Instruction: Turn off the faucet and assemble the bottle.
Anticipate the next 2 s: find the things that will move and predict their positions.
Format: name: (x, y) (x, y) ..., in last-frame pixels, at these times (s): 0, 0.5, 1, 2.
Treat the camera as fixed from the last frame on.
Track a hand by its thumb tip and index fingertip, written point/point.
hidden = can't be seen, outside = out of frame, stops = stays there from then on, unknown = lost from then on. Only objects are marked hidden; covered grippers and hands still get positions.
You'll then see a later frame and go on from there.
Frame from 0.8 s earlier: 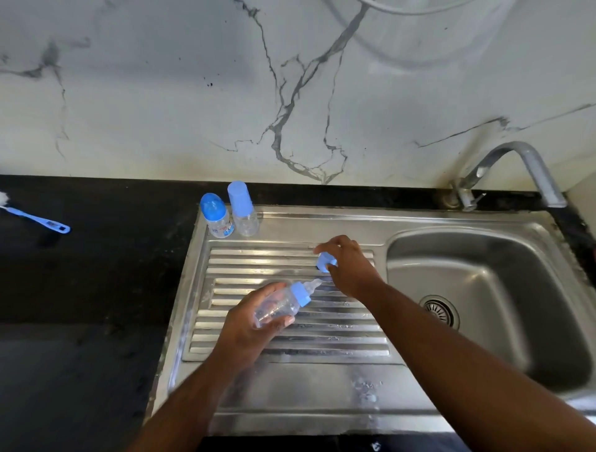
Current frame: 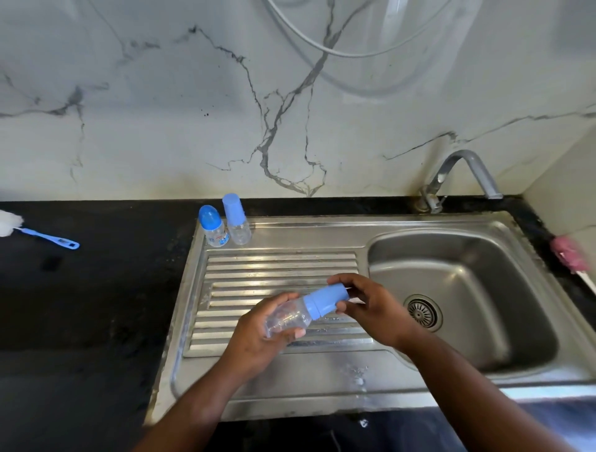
clear baby bottle with blue collar: (291, 316) (296, 329) (293, 340) (286, 271)
light blue bottle cap: (331, 297) (337, 316) (334, 323) (297, 243)
left hand: (303, 331)/(297, 295) (311, 345)/(308, 304) (308, 357)/(301, 315) (260, 306)/(246, 273)
right hand: (339, 305)/(330, 283) (341, 296)/(347, 323) (331, 317)/(336, 318) (284, 274)/(295, 258)

